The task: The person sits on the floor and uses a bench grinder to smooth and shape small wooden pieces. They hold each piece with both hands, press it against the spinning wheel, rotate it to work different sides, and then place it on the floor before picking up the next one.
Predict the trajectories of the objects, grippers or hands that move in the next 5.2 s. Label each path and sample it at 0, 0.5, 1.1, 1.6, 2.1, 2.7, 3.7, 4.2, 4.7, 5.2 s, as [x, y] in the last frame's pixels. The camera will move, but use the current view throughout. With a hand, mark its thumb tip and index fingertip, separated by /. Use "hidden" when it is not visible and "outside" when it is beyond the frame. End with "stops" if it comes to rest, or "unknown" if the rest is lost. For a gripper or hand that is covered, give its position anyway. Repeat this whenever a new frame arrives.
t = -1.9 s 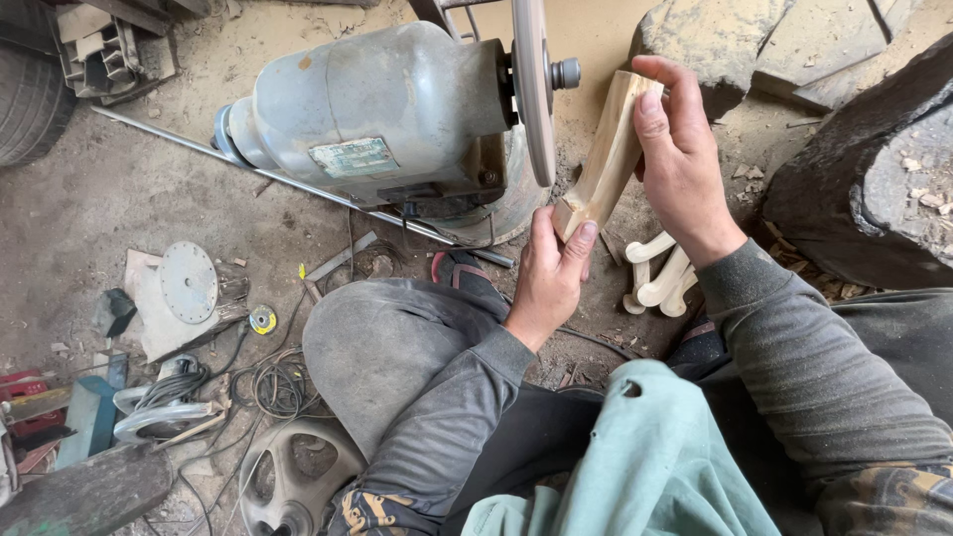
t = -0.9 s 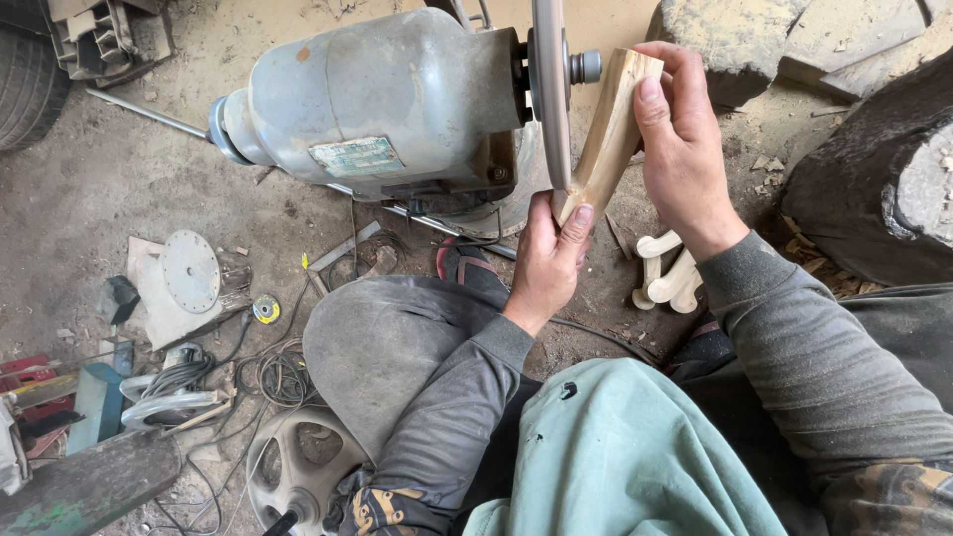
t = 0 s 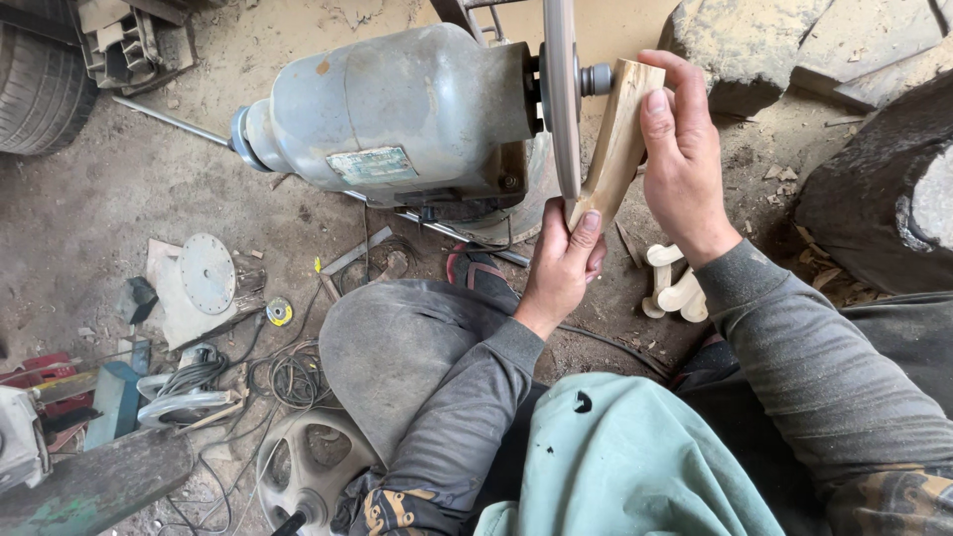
curved wooden handle blank: [618, 146] [615, 139] [612, 142] [605, 147] [603, 158] [596, 195] [668, 256] [628, 199] [611, 164] [606, 194]
left hand: [593, 213]/[594, 211] [589, 208]/[593, 206] [584, 208]/[590, 208] [581, 210]/[586, 214] [579, 218]/[583, 222] [578, 253]/[585, 254] [639, 319]/[617, 290] [637, 265]/[625, 252] [631, 213]/[620, 201] [616, 254]/[612, 251]
right hand: [653, 96]/[647, 66] [646, 83]/[642, 59] [643, 85]/[637, 67] [635, 85]/[632, 72] [626, 94]/[626, 78] [611, 139]/[616, 113] [715, 229]/[719, 171] [656, 145]/[637, 118] [636, 83]/[628, 72] [628, 132]/[627, 118]

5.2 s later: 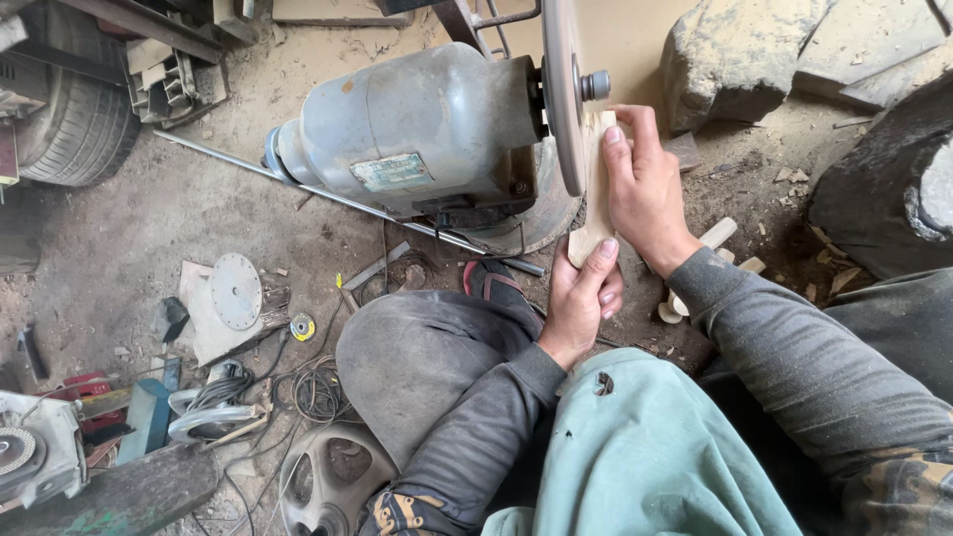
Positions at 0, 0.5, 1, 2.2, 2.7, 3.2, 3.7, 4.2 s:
curved wooden handle blank: [597, 189] [652, 216] [696, 246] [746, 238] [781, 246] [771, 249] [778, 223] [696, 149]
left hand: [609, 244]/[607, 244] [657, 288]/[629, 262] [755, 275]/[747, 206] [727, 255]/[739, 203] [748, 288]/[745, 212] [709, 249]/[728, 216] [722, 262]/[725, 202] [678, 221]/[659, 213]
right hand: [614, 129]/[614, 118] [623, 245]/[652, 195] [710, 281]/[726, 237] [812, 272]/[815, 213] [856, 271]/[876, 190] [930, 298]/[894, 261] [822, 240]/[762, 234] [729, 144]/[705, 138]

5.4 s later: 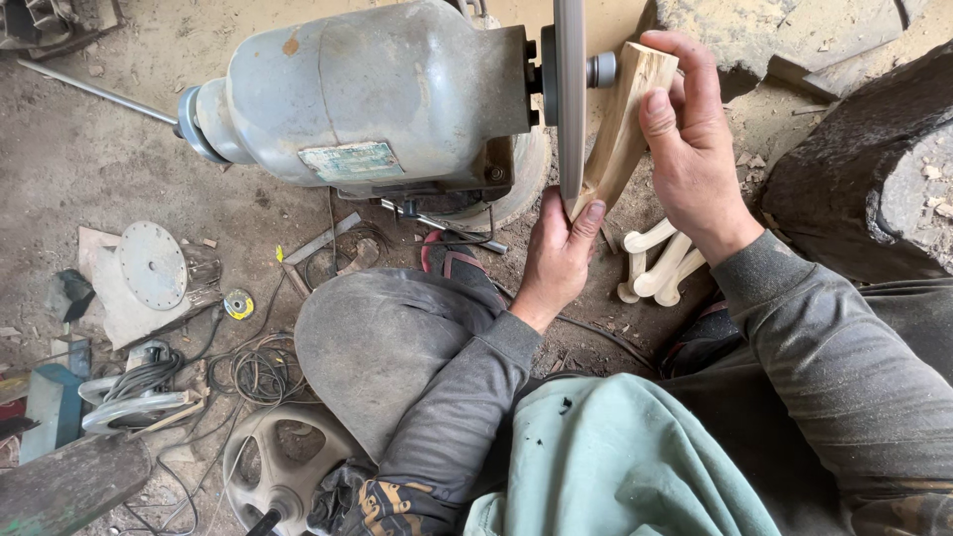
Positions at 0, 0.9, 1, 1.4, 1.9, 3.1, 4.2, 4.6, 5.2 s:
curved wooden handle blank: [618, 134] [612, 134] [612, 136] [609, 137] [607, 132] [604, 135] [591, 206] [617, 175] [613, 138]
left hand: [593, 205]/[589, 197] [586, 207]/[581, 201] [583, 209]/[579, 205] [585, 207]/[585, 202] [580, 204]/[580, 202] [602, 201]/[604, 202] [590, 267]/[588, 254] [598, 238]/[609, 238] [635, 204]/[630, 235]
right hand: [645, 97]/[650, 53] [640, 99]/[643, 55] [639, 101]/[642, 57] [645, 86]/[635, 44] [639, 85]/[634, 46] [632, 64]/[618, 46] [612, 155]/[603, 125] [653, 120]/[636, 89] [644, 63]/[632, 52]

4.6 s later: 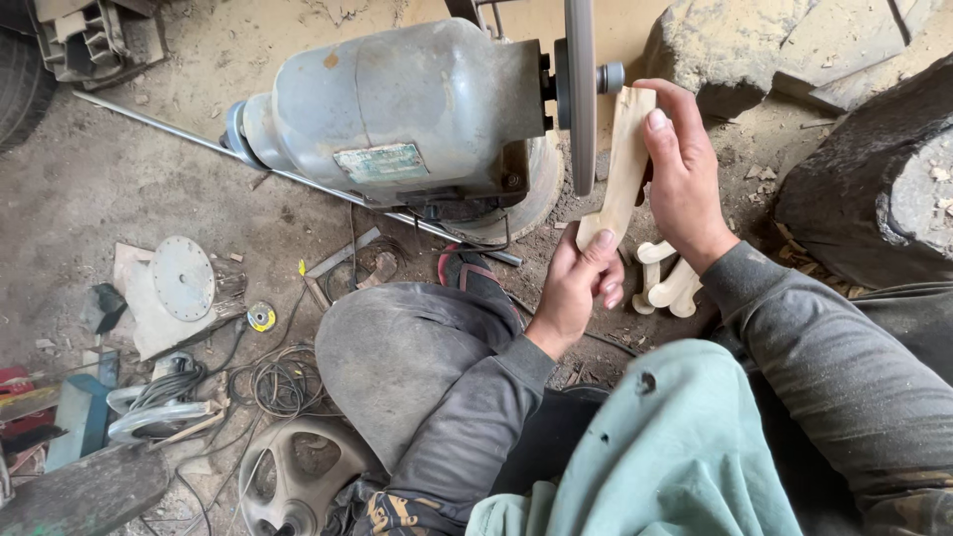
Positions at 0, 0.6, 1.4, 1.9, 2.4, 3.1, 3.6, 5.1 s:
curved wooden handle blank: [622, 171] [618, 137] [605, 134] [599, 148] [594, 181] [630, 281] [645, 217] [620, 140]
left hand: [606, 232]/[617, 233] [640, 197]/[636, 228] [623, 193]/[619, 222] [609, 207]/[607, 235] [600, 240]/[595, 268] [636, 351]/[618, 326] [641, 282]/[606, 251] [612, 201]/[610, 198]
right hand: [655, 118]/[638, 92] [645, 69]/[633, 60] [630, 64]/[622, 56] [624, 81]/[621, 71] [617, 117]/[621, 100] [659, 237]/[651, 199] [664, 184]/[681, 135] [636, 104]/[657, 64]

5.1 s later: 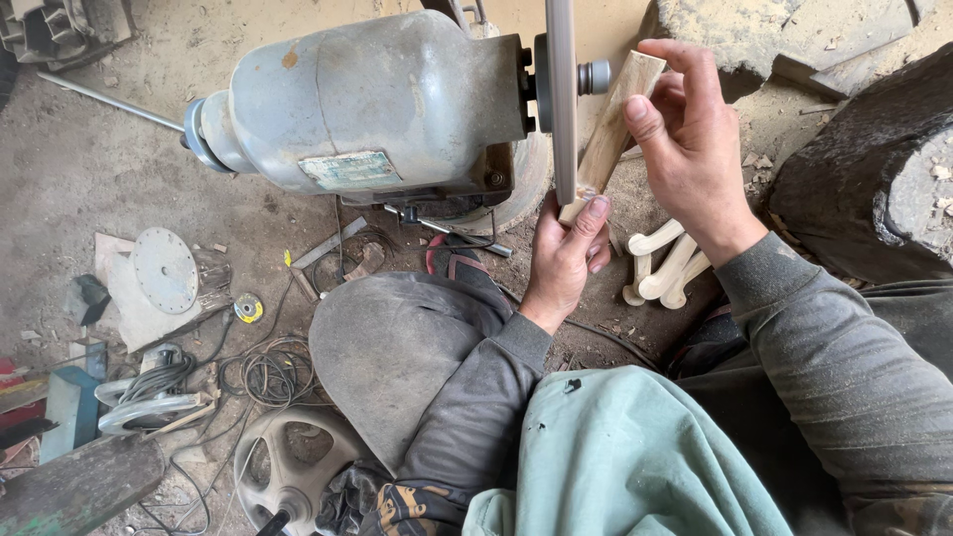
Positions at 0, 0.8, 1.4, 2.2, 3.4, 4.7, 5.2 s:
curved wooden handle blank: [608, 138] [592, 172] [584, 223] [621, 192] [594, 215] [641, 210] [628, 233]
left hand: [599, 205]/[599, 198] [581, 233]/[590, 240] [568, 275]/[579, 290] [614, 263]/[613, 252] [591, 272]/[596, 296] [670, 286]/[652, 255] [685, 294]/[643, 252]
right hand: [624, 101]/[647, 56] [600, 128]/[614, 81] [597, 178]/[602, 142] [649, 151]/[651, 111] [598, 169]/[610, 133] [656, 173]/[658, 116] [626, 179]/[619, 151]

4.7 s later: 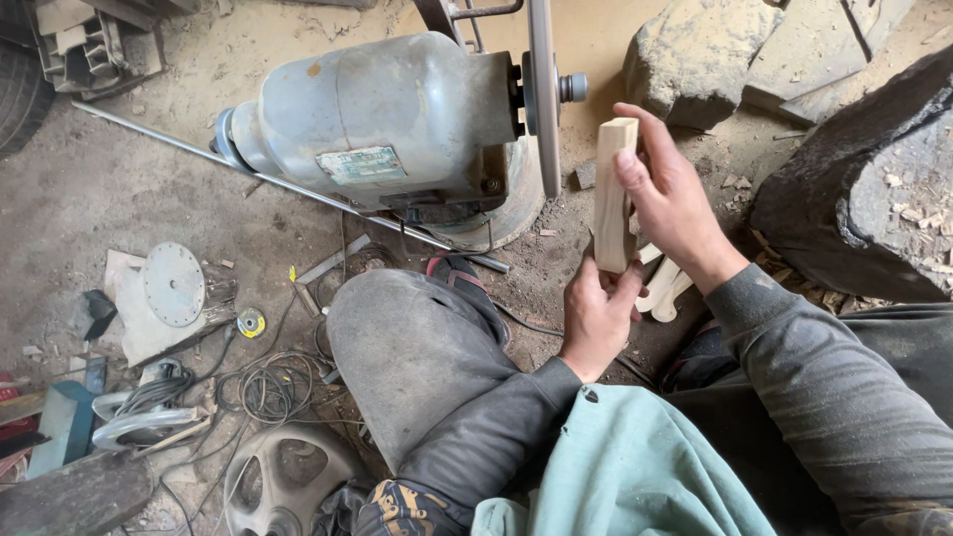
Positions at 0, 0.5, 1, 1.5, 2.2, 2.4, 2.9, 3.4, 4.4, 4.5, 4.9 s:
curved wooden handle blank: [610, 197] [601, 219] [585, 212] [578, 176] [581, 203] [586, 227] [611, 176] [645, 228] [587, 183] [584, 187] [583, 195]
left hand: [640, 267]/[625, 242] [655, 276]/[617, 242] [635, 264]/[608, 234] [612, 208]/[602, 207] [626, 253]/[616, 240] [638, 277]/[622, 258] [634, 253]/[619, 216] [633, 222]/[621, 173] [610, 196]/[617, 190] [615, 204]/[620, 199] [620, 253]/[618, 256]
right hand: [620, 159]/[620, 111] [594, 166]/[589, 143] [576, 151]/[579, 131] [577, 105]/[584, 111] [574, 129]/[587, 120] [571, 164]/[581, 145] [605, 112]/[604, 117] [610, 189]/[620, 169] [599, 183]/[587, 151] [596, 176]/[585, 152] [586, 163]/[585, 149]

